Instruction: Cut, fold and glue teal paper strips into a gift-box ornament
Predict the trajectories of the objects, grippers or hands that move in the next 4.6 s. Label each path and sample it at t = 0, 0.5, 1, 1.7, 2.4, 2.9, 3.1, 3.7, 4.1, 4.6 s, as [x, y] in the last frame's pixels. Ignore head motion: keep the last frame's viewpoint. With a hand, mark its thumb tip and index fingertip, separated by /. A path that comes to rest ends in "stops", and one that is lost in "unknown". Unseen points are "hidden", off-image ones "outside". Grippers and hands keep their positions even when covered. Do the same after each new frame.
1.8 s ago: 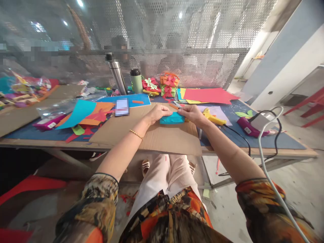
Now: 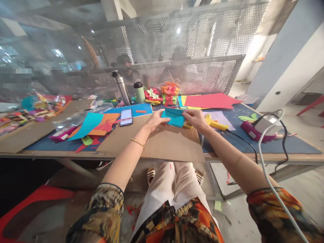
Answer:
small folded teal paper piece: [174, 117] [171, 121] [166, 121] stops
long teal paper sheet: [88, 125] [88, 125] [88, 125] [89, 123] [177, 149] [172, 146] [170, 146] [169, 142] stops
left hand: [172, 120]/[170, 113] [167, 123]/[166, 117] [152, 115]/[150, 108] [77, 131]/[80, 136] [150, 146]/[158, 149] [150, 151]/[157, 150] [151, 150]/[154, 151] [151, 141]/[152, 144] stops
right hand: [181, 113]/[184, 118] [187, 119]/[183, 119] [193, 115]/[188, 113] [190, 114]/[185, 113] [194, 114]/[188, 112] [185, 163]/[181, 151] [184, 161]/[181, 150] [186, 138]/[190, 141] [187, 139]/[190, 141] [189, 137]/[190, 140]

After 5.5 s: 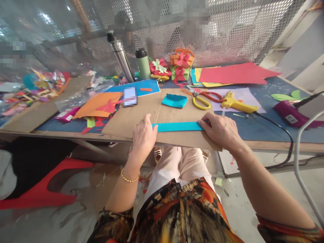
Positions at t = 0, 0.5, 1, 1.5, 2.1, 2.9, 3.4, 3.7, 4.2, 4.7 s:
left hand: [155, 125]/[151, 116] [156, 125]/[164, 124] [178, 147]/[176, 125] [174, 147]/[176, 126] [171, 145]/[175, 126] [175, 146]/[173, 128] [174, 147]/[173, 128] [174, 149]/[180, 128] [175, 148]/[180, 128] [177, 146]/[180, 129]
right hand: [200, 121]/[202, 123] [199, 121]/[202, 123] [204, 117]/[204, 117] [179, 147]/[181, 129] [183, 148]/[183, 129] [185, 148]/[184, 127] [204, 117]/[205, 122] [201, 122]/[203, 123] stops

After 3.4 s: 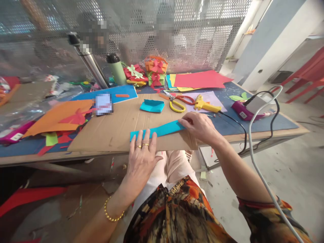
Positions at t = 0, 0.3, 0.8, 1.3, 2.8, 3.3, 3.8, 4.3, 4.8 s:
left hand: [157, 153]/[154, 134] [158, 155]/[161, 134] [158, 154]/[161, 133] [160, 152]/[161, 134] [175, 149]/[171, 130] [161, 151]/[153, 136] [142, 155]/[130, 142] [171, 150]/[160, 133] [164, 148]/[148, 138]
right hand: [181, 120]/[183, 125] [180, 125]/[181, 126] [181, 123]/[181, 125] [180, 123]/[181, 125] [170, 153]/[170, 130] [170, 150]/[169, 130] [170, 150]/[169, 130] [169, 152]/[169, 131] [166, 150]/[170, 134]

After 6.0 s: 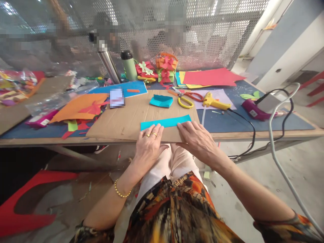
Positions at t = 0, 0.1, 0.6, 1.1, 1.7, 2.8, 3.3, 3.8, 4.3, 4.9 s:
long teal paper sheet: [166, 122] [166, 122] [161, 122] [154, 115] [149, 116] [149, 116] [149, 116] [157, 116] [151, 128] [152, 129]
scissors with yellow and red handles: [185, 99] [185, 99] [185, 99] [184, 95] [182, 83] [187, 78] [196, 73] [209, 117] [211, 143] [203, 145]
left hand: [167, 143]/[163, 127] [167, 142]/[163, 127] [163, 140]/[159, 125] [159, 147]/[155, 124] [192, 102]/[187, 100] [184, 101]/[182, 106] [128, 174]/[131, 172] [168, 126]/[164, 117] [155, 147]/[157, 132] [155, 148]/[158, 134]
right hand: [174, 141]/[177, 128] [176, 140]/[180, 129] [200, 92]/[198, 96] [183, 97]/[185, 94] [179, 86]/[182, 80] [183, 77]/[184, 75] [189, 74]/[185, 75] [200, 124]/[202, 111] [210, 147]/[205, 136] [203, 150]/[197, 139]

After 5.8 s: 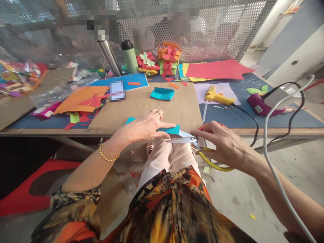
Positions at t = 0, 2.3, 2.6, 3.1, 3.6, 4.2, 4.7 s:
long teal paper sheet: [158, 127] hidden [160, 127] [159, 127] [171, 127] stops
scissors with yellow and red handles: [198, 142] [190, 139] [190, 139] [197, 139] [197, 139] [198, 140] [194, 137]
right hand: [202, 144]/[191, 135] [190, 140]/[181, 132] [192, 139]/[182, 131] [198, 141]/[189, 131] [199, 140]/[190, 131] [200, 141]/[189, 134] [193, 137]/[187, 127]

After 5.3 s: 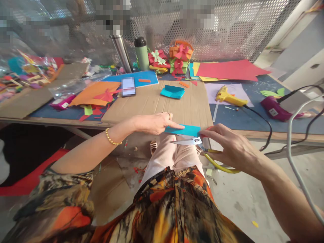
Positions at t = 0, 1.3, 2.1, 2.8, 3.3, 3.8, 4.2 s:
long teal paper sheet: [180, 130] [177, 130] [175, 129] [173, 128] [177, 126] stops
scissors with yellow and red handles: [202, 144] [195, 142] [193, 142] [191, 140] [193, 137] stops
left hand: [163, 124]/[181, 130] [162, 123]/[182, 128] [164, 122]/[181, 127] [166, 123]/[182, 127] [169, 120]/[185, 124] [170, 121]/[185, 124] [160, 126]/[170, 127]
right hand: [204, 146]/[199, 135] [199, 143]/[189, 135] [197, 143]/[186, 136] [194, 142]/[183, 135] [195, 139]/[187, 132] [200, 140]/[187, 134] [198, 140]/[185, 133]

